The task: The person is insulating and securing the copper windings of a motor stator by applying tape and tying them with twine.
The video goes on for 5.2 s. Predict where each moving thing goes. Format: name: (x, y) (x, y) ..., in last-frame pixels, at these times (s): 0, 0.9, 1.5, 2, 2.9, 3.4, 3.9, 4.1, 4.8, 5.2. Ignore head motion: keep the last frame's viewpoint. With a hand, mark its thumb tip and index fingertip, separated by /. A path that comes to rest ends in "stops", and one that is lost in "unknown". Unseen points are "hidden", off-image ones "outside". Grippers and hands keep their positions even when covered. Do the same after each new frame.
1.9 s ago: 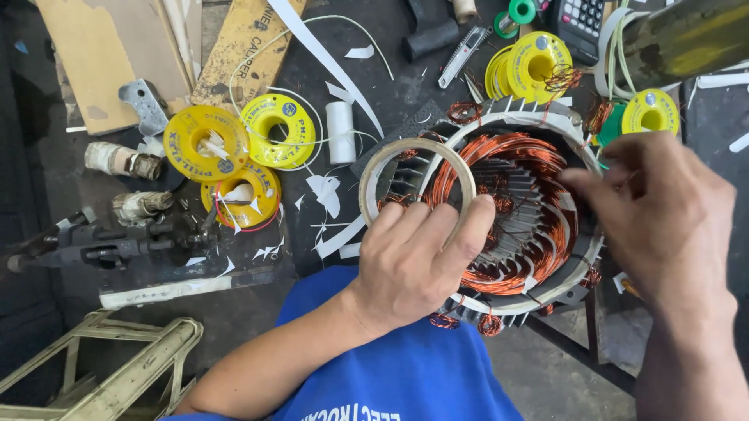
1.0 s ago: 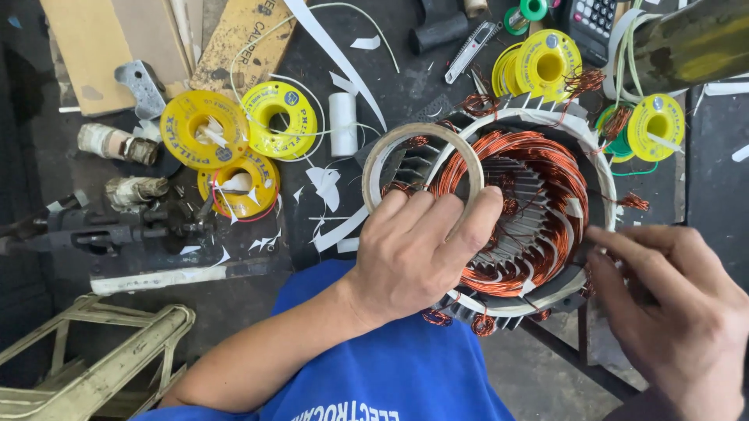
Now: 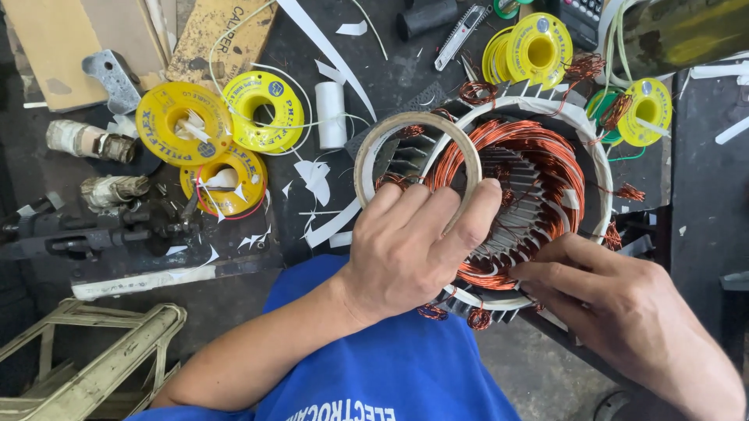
roll of masking tape: (418, 170) (417, 169) (415, 173) (411, 175) (413, 172) (412, 171) (432, 177) (443, 182) (452, 183) (453, 188)
left hand: (474, 200)/(495, 182) (471, 196)/(491, 179) (477, 204)/(491, 189) (482, 201)/(486, 191) (477, 197)/(488, 190) (469, 196)/(486, 185) (481, 227)/(511, 196) (489, 221)/(516, 190) (500, 244)/(531, 208) (499, 229)/(529, 221)
right hand: (533, 296)/(517, 277) (512, 293)/(550, 284) (532, 282)/(546, 301) (502, 294)/(535, 288) (523, 291)/(531, 297) (517, 294)/(537, 301) (693, 241)/(699, 214) (614, 216)/(617, 220) (525, 226)/(534, 225) (538, 219)/(551, 224)

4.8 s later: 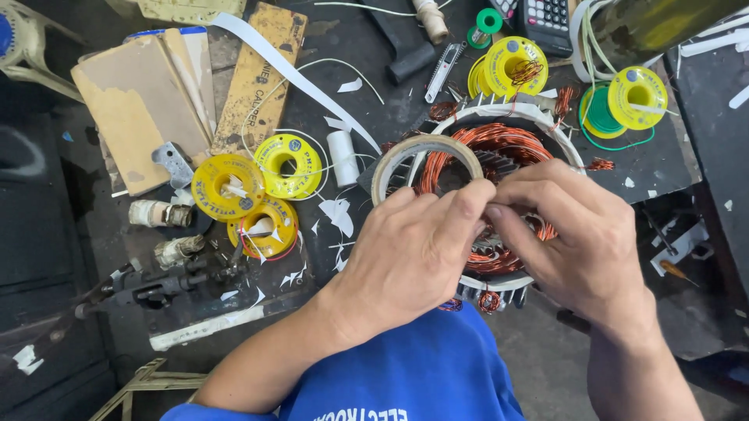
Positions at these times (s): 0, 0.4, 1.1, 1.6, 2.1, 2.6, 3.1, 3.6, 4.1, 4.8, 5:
roll of masking tape: (426, 180) (429, 185) (464, 184) (402, 168) (399, 166) (393, 188) (390, 184) (503, 157) (491, 187) (491, 195) (492, 196)
motor stator with copper windings: (489, 193) (489, 193) (489, 193) (489, 193) (494, 199) (501, 206) (485, 196) (486, 195) (488, 193) (483, 184) (487, 182)
left hand: (477, 222)/(490, 186) (475, 211)/(495, 198) (518, 208)/(540, 198) (453, 175)/(457, 185) (448, 172)/(451, 180) (445, 188)/(439, 197) (443, 186)/(437, 196) (567, 220)/(583, 126) (517, 231)/(541, 157) (515, 233)/(539, 169) (514, 239)/(542, 175)
right hand: (492, 202)/(498, 199) (506, 197)/(518, 198) (545, 158)/(543, 174) (541, 240)/(540, 233) (537, 243)/(553, 236) (562, 237)/(589, 195) (551, 233)/(554, 224) (570, 254)/(582, 265) (568, 264)/(547, 228) (563, 264)/(543, 227) (579, 262)/(550, 221)

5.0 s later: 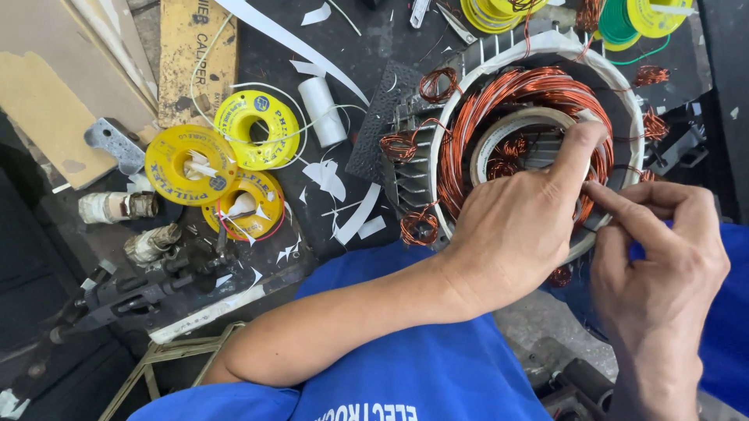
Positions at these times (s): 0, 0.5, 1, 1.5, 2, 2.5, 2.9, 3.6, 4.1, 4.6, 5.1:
roll of masking tape: (530, 161) (529, 164) (532, 169) (529, 168) (525, 159) (515, 155) (515, 151) (547, 151) (636, 255) (532, 214) (512, 196)
left hand: (558, 211)/(598, 132) (578, 200)/(593, 137) (579, 190)/(594, 138) (574, 192)/(595, 145) (556, 197)/(584, 134) (542, 195)/(559, 122) (541, 192)/(552, 127) (571, 188)/(569, 134) (632, 340)/(667, 301) (567, 255)/(599, 216) (565, 245)/(590, 221)
right hand: (629, 226)/(596, 181) (624, 219)/(606, 190) (638, 209)/(634, 181) (604, 200)/(609, 190) (610, 185)/(612, 185) (608, 199)/(629, 190) (617, 189)/(642, 163) (590, 181)/(651, 167) (693, 223)/(710, 217) (602, 249)/(608, 223) (589, 229)/(628, 220)

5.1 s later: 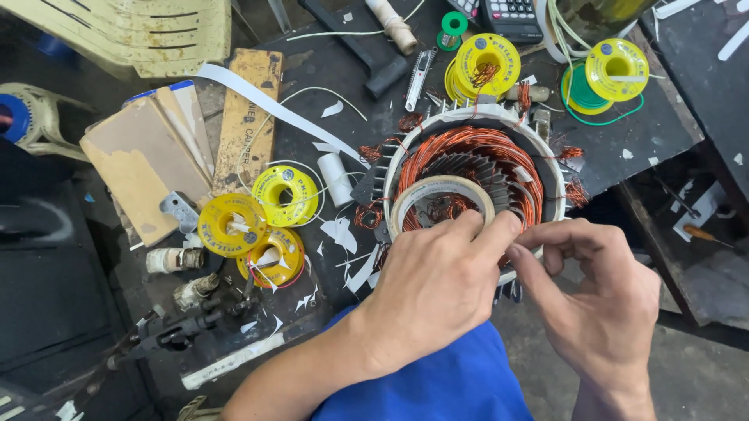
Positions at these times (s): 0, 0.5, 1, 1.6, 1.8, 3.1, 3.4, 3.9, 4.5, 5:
roll of masking tape: (442, 219) (453, 223) (461, 212) (352, 169) (341, 150) (394, 107) (402, 103) (431, 101) (428, 99) (415, 104)
small piece of masking tape: hidden hidden (522, 232) (656, 159) (606, 146) (470, 150) (475, 152) hidden hidden hidden
left hand: (490, 256)/(502, 233) (504, 246)/(505, 237) (512, 225)/(521, 217) (387, 182)/(408, 148) (399, 166)/(413, 120) (463, 146)/(459, 138) (467, 147)/(458, 145) (462, 138)/(460, 154) (464, 134)/(463, 144) (458, 131)/(461, 123)
right hand: (516, 245)/(539, 233) (522, 246)/(522, 240) (534, 222)/(527, 227) (640, 168)/(672, 156) (603, 154)/(624, 137) (482, 152)/(512, 125) (485, 154)/(506, 127) (529, 135)/(530, 120) (508, 149)/(512, 121) (504, 153)/(503, 126)

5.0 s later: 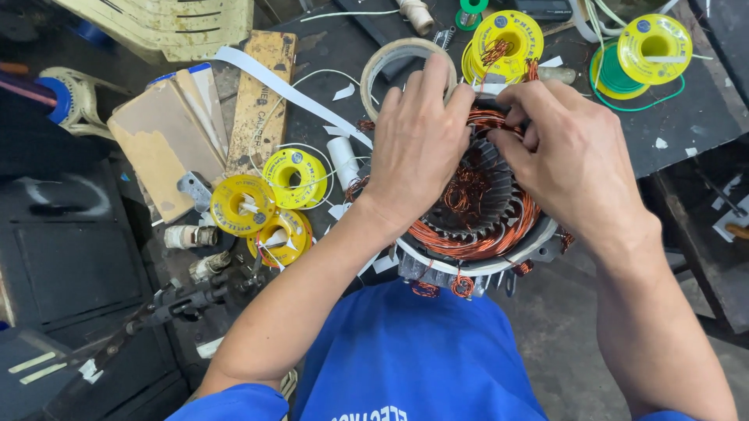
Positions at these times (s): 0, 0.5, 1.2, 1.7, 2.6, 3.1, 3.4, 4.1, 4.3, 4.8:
roll of masking tape: (408, 84) (406, 86) (397, 89) (396, 87) (351, 128) (353, 125) (356, 122) (361, 116) stops
left hand: (454, 113)/(456, 105) (450, 119)/(455, 98) (435, 101)/(449, 93) (466, 130)/(443, 96) (362, 156)/(373, 149) (361, 153)/(374, 147) (362, 151)/(374, 144) stops
right hand: (501, 137)/(500, 109) (498, 140)/(469, 123) (473, 122)/(504, 114) (609, 87)/(609, 100) (566, 273)/(521, 225) (568, 251)/(532, 199) (562, 269)/(533, 208) (566, 222)/(528, 162) (561, 214)/(528, 158) (569, 220)/(526, 174)

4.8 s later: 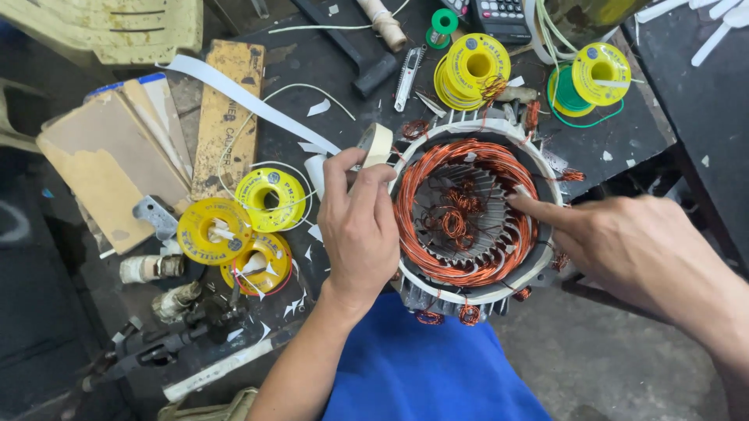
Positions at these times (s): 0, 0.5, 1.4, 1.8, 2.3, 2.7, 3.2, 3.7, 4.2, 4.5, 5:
roll of masking tape: (373, 153) (368, 160) (374, 150) (372, 147) (392, 145) (383, 147) (394, 141) (293, 199) (309, 248) (320, 251) (325, 260)
left hand: (374, 180)/(388, 176) (376, 179)/(388, 173) (375, 179)/(390, 173) (375, 178)/(390, 171) (374, 177)/(391, 172) (376, 176)/(390, 172) (375, 171)/(388, 165) (291, 206)/(279, 180) (333, 259)/(330, 252) (318, 256)/(321, 249) (244, 225)/(249, 216)
right hand: (562, 240)/(519, 196) (576, 230)/(517, 183) (574, 229)/(520, 186) (561, 238)/(525, 185) (542, 213)/(588, 213) (516, 170)/(564, 171) (567, 140)/(603, 158) (530, 274)/(536, 277) (515, 294)/(513, 279) (489, 319)/(497, 326) (468, 330)/(471, 331)

